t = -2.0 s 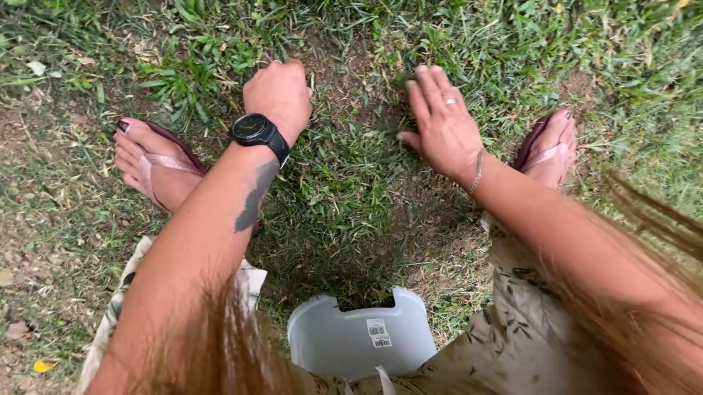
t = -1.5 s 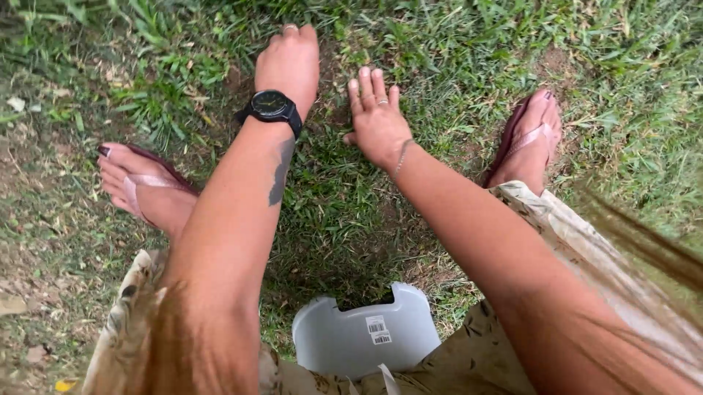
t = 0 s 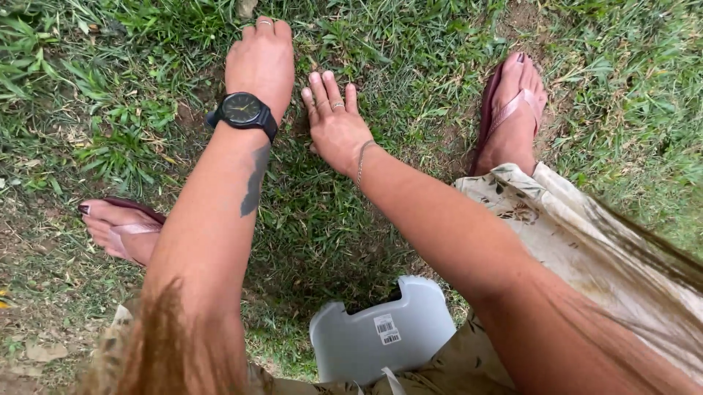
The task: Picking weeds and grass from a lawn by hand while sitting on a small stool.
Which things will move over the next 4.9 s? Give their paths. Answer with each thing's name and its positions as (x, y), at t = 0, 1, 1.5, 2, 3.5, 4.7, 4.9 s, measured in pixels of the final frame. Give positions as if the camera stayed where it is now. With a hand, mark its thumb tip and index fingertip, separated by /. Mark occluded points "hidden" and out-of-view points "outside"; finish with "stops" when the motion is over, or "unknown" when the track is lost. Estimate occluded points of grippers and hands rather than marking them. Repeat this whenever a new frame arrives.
left hand: (269, 50)/(277, 36) (301, 99)/(301, 119) (299, 65)/(283, 65) (307, 89)/(302, 96) (273, 176)/(257, 176) (135, 151)/(138, 137) (171, 146)/(138, 129)
right hand: (311, 145)/(303, 91) (310, 142)/(298, 93) (312, 146)/(304, 91) (310, 147)/(304, 92) (316, 150)/(315, 85) (312, 148)/(311, 79) (313, 147)/(311, 78)

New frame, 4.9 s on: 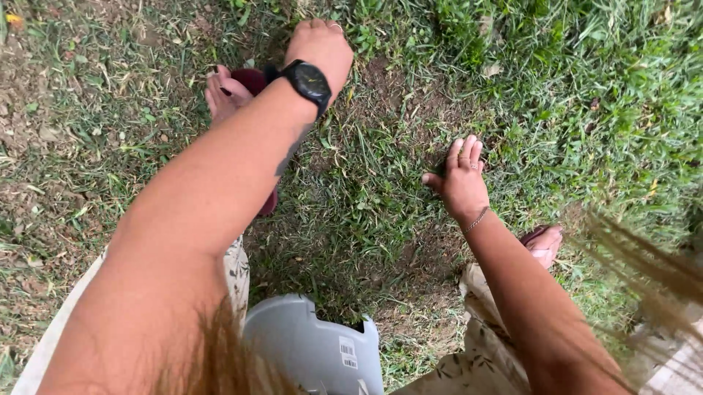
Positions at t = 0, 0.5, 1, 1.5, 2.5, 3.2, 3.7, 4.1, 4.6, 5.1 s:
broad-leaved green weed clump: (316, 51) (316, 51) (316, 51) (313, 53) (314, 49) (314, 49) (306, 35) (297, 42) (319, 96) (339, 145)
left hand: (335, 81)/(324, 45) (360, 169)/(356, 176) (291, 169)/(351, 131) (277, 138)/(302, 125) (267, 106)/(274, 85) (263, 96)/(269, 78) (285, 91)/(294, 71) (277, 71)/(284, 52) (259, 70)/(269, 55) (260, 73)/(270, 60)
right hand: (420, 177)/(460, 137) (416, 177)/(457, 142) (382, 87)/(360, 83) (331, 70)/(330, 80) (348, 131)/(352, 145) (334, 77)/(328, 85) (305, 56)/(330, 27) (313, 53)/(314, 59) (303, 71)/(341, 90) (329, 164)/(363, 166)

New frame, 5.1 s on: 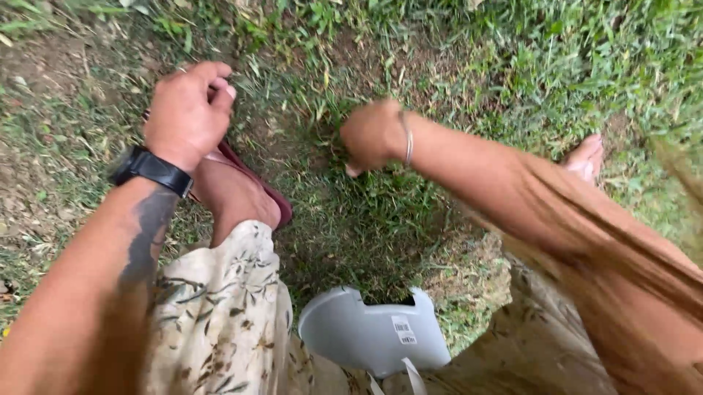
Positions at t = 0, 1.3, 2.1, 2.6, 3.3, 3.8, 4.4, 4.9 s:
left hand: (225, 90)/(230, 71) (211, 85)/(217, 68) (235, 98)/(239, 78) (236, 99)/(242, 83) (224, 99)/(231, 80) (233, 100)/(239, 82) (232, 101)/(236, 84) (219, 109)/(225, 92)
right hand: (328, 157)/(364, 146) (300, 8)/(311, 1) (314, 16)/(333, 31) (293, 22)/(332, 15) (335, 131)/(370, 137) (312, 15)/(316, 11) (291, 5)/(305, 12) (315, 41)/(338, 54)

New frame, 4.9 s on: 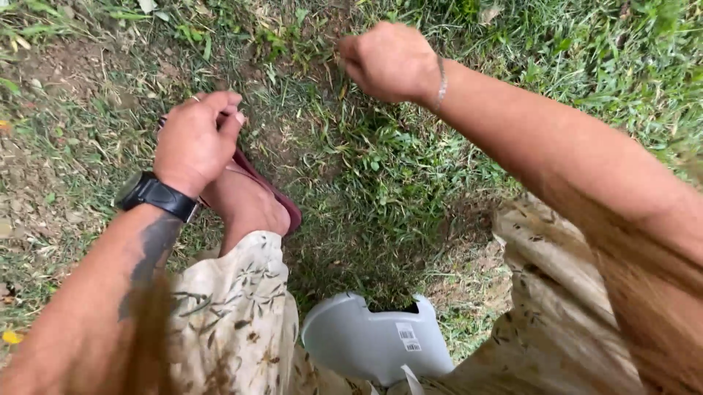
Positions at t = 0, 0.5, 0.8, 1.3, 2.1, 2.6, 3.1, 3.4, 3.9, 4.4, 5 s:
loose pile of grass and weeds: (387, 159) (387, 159) (387, 159) (387, 159) (387, 159) (387, 159) (387, 159) (387, 159) (376, 160) (428, 174) (428, 174)
left hand: (234, 114)/(240, 97) (243, 108)/(248, 91) (260, 98)/(267, 81) (332, 60)/(335, 35) (351, 33)/(350, 27) (392, 91)/(372, 79) (366, 52)/(363, 70) (417, 147)/(416, 113) (375, 208)/(397, 184) (383, 181)/(383, 96) (372, 168)/(361, 82)
right hand: (331, 49)/(353, 63) (338, 83)/(359, 101) (362, 38)/(385, 28) (392, 153)/(413, 142) (432, 148)/(452, 96) (441, 143)/(448, 95) (428, 149)/(449, 97) (451, 137)/(448, 97) (453, 133)/(446, 97) (449, 137)/(449, 100) (451, 144)/(472, 135)

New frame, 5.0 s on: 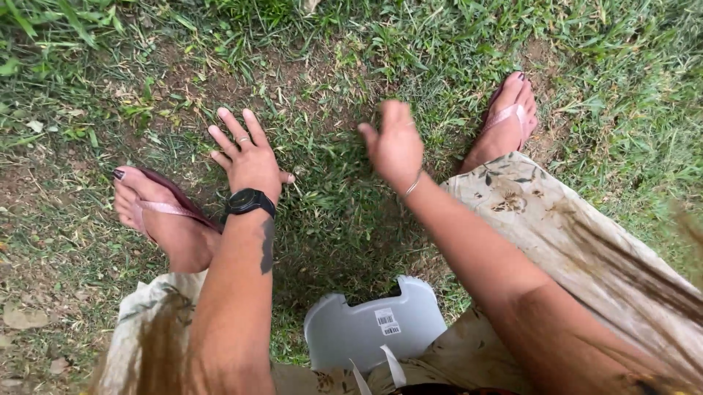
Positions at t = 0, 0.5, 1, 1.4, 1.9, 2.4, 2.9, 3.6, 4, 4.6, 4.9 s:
right hand: (360, 132)/(376, 117) (353, 130)/(359, 137) (348, 101)/(364, 111) (325, 114)/(322, 120) (343, 74)/(356, 58) (330, 94)/(331, 111) (371, 52)/(379, 33) (362, 114)/(365, 128) (366, 81)/(397, 70) (321, 114)/(350, 97) (384, 72)/(392, 85)

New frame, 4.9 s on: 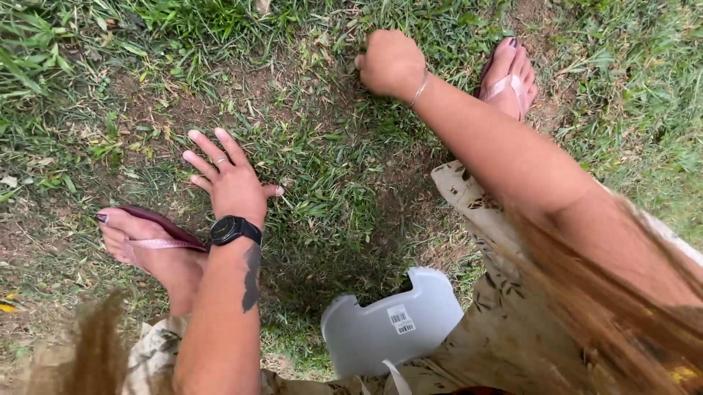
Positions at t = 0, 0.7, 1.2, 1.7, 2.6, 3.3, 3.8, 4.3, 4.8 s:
left hand: (280, 188)/(215, 132) (279, 188)/(214, 132) (279, 191)/(213, 132) (277, 190)/(217, 132) (280, 191)/(218, 132) (279, 189)/(217, 130) (280, 184)/(226, 117) (310, 168)/(266, 99) (311, 175)/(270, 123)
right hand: (357, 58)/(369, 70) (354, 63)/(370, 79) (280, 159)/(297, 157) (376, 112)/(386, 122) (363, 106)/(372, 121) (370, 136)/(381, 146) (350, 142)/(382, 135) (344, 130)/(358, 152) (386, 145)/(415, 148)

